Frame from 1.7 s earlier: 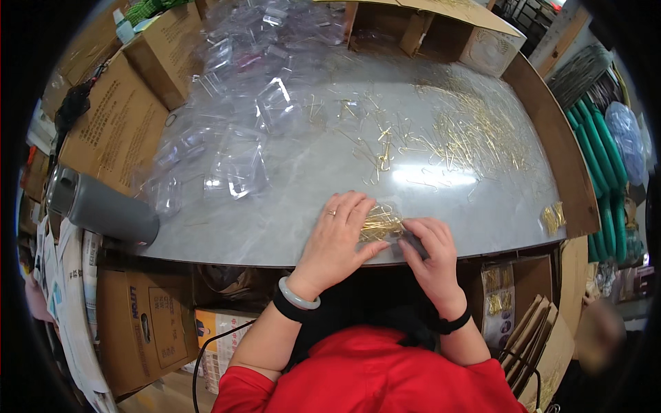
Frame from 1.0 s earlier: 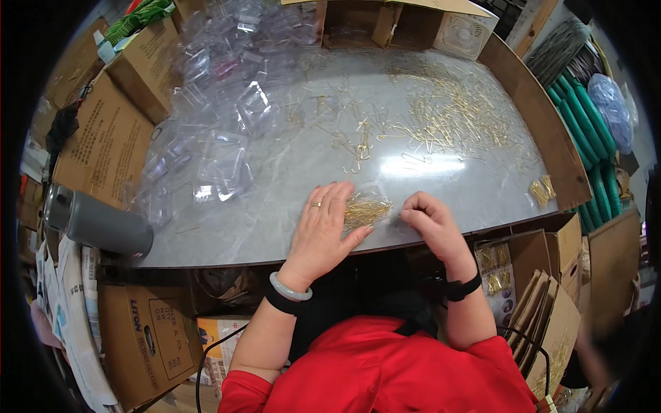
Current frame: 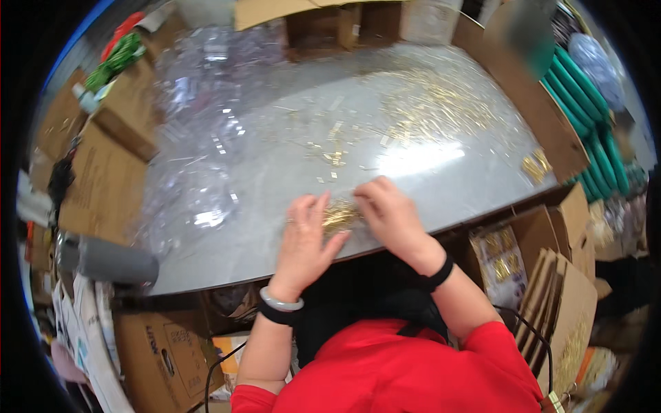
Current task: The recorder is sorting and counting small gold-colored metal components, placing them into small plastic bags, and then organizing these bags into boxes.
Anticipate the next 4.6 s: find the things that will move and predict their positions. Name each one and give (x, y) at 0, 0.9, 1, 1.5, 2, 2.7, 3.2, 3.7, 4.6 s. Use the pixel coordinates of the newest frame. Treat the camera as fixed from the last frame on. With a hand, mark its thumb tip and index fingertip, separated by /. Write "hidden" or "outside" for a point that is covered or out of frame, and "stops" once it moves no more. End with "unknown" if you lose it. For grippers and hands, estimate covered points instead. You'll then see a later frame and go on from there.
left hand: (342, 234)/(323, 192) (350, 233)/(326, 189) (350, 234)/(326, 191) (349, 233)/(327, 191) (349, 239)/(325, 188) (342, 227)/(322, 198) (355, 234)/(330, 197) (354, 233)/(332, 199) (352, 237)/(333, 203)
right hand: (358, 199)/(357, 193) (362, 195)/(370, 196) (355, 197)/(363, 197) (367, 202)/(374, 202) (358, 201)/(351, 184) (368, 223)/(365, 216) (355, 177)/(359, 172) (359, 197)/(360, 191) (370, 198)/(371, 195)

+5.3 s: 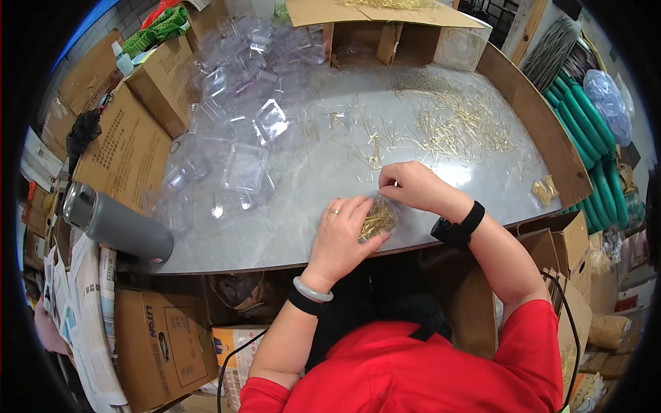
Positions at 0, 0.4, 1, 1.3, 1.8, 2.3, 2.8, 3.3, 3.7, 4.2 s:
left hand: (383, 235)/(370, 201) (383, 236)/(370, 202) (371, 235)/(371, 201) (372, 232)/(371, 201) (381, 234)/(370, 201) (381, 236)/(368, 202) (373, 226)/(350, 190) (390, 249)/(364, 197) (390, 251)/(368, 199) (390, 252)/(373, 199)
right hand: (385, 190)/(386, 186) (394, 198)/(396, 196) (366, 244)/(367, 234) (368, 237)/(371, 228) (407, 214)/(402, 197) (398, 220)/(390, 201) (403, 230)/(405, 206) (407, 208)/(409, 202) (398, 212)/(399, 209) (395, 210)/(395, 204)

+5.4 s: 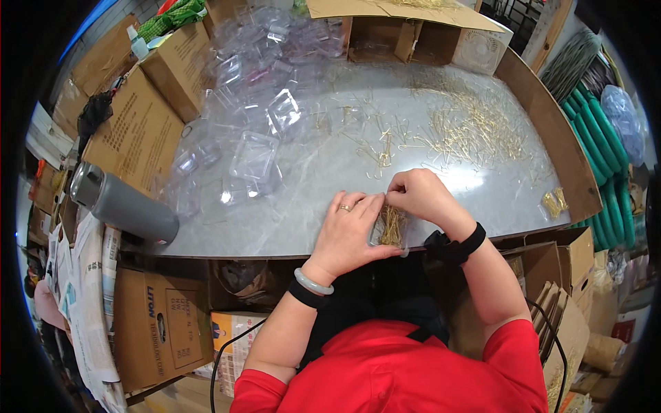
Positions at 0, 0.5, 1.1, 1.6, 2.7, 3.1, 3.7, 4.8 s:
clear plastic tray of gold hooks: (390, 225) (390, 228) (389, 215) hidden (379, 207) stops
stack of cardboard sheets with gold hooks: (560, 336) (560, 336) (560, 336) (560, 336) (520, 381) (515, 376) (519, 376) (534, 379)
left hand: (395, 250)/(381, 195) (396, 250)/(379, 196) (383, 239)/(375, 196) (369, 211)/(360, 181) (507, 266)/(515, 254) (534, 269)/(509, 270) (544, 254)/(525, 271) (563, 268)/(562, 285)
right hand: (390, 196)/(393, 192) (399, 204)/(398, 202) (397, 185)/(395, 177) (402, 270)/(412, 261) outside outside outside outside

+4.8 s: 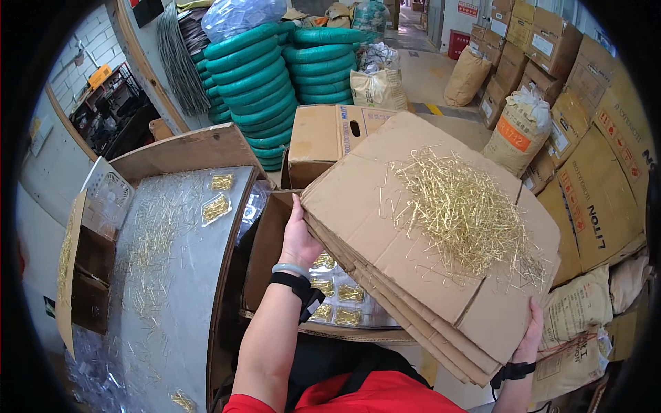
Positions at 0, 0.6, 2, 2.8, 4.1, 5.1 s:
stack of cardboard sheets with gold hooks: (439, 237) (428, 233) (94, 298) (61, 273) (67, 273) (62, 293)
small bunch of loose gold hooks: (151, 319) (151, 319) (151, 319) (151, 319) (151, 319) (161, 363)
left hand: (293, 195)/(322, 190) (260, 196)/(294, 187) unknown
right hand: (531, 299)/(520, 290) (550, 278)/(531, 273) (104, 165)/(102, 186) (71, 173)/(62, 189) (98, 188)/(105, 182) (156, 356)/(142, 343)

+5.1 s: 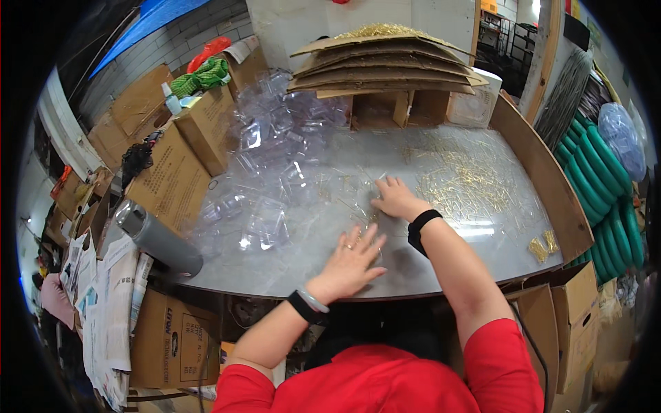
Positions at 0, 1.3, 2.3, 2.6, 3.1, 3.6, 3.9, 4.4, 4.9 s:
small bunch of loose gold hooks: (372, 215) (376, 237) (354, 263) (361, 277) (388, 271) (392, 276) (385, 275) (382, 279) (398, 276)
left hand: (379, 270)/(377, 238) (346, 289)/(329, 258) (346, 289)/(344, 278) (360, 290)/(355, 265) (380, 289)/(375, 248) (384, 286)/(386, 266) (384, 287)/(379, 262) (379, 284)/(377, 251) (388, 283)/(393, 263)
right hand: (373, 205)/(375, 183) (364, 267)/(374, 241) (373, 279)/(370, 264) (380, 281)/(376, 269) (403, 285)/(399, 268) (395, 256)/(396, 238) (393, 275)/(393, 259) (380, 288)/(386, 259) (394, 286)/(398, 257)

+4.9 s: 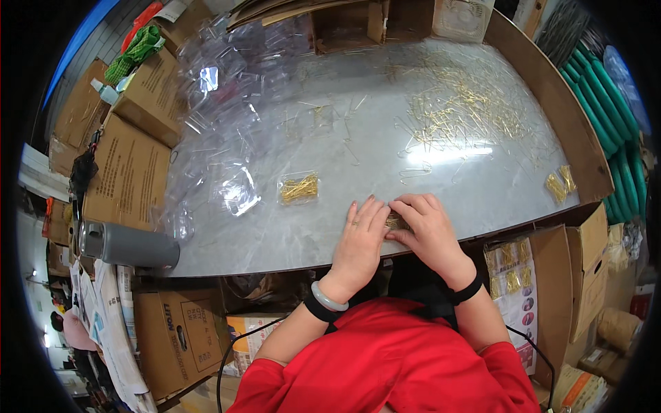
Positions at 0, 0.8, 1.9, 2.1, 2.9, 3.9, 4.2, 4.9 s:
small bunch of loose gold hooks: (395, 222) (330, 217) (400, 212) stops
left hand: (384, 233)/(386, 208) (316, 204)/(316, 183) (324, 223)/(327, 192) (322, 224)/(326, 193) (323, 221)/(328, 194) (370, 234)/(363, 194) (370, 232)/(369, 195) (363, 225)/(366, 197)
right hand: (392, 237)/(392, 202) (335, 234)/(346, 200) (500, 309)/(506, 306) (497, 309)/(501, 308) (495, 308)/(497, 308) (423, 219)/(426, 218) (503, 216)/(503, 212) (488, 260)/(488, 258)

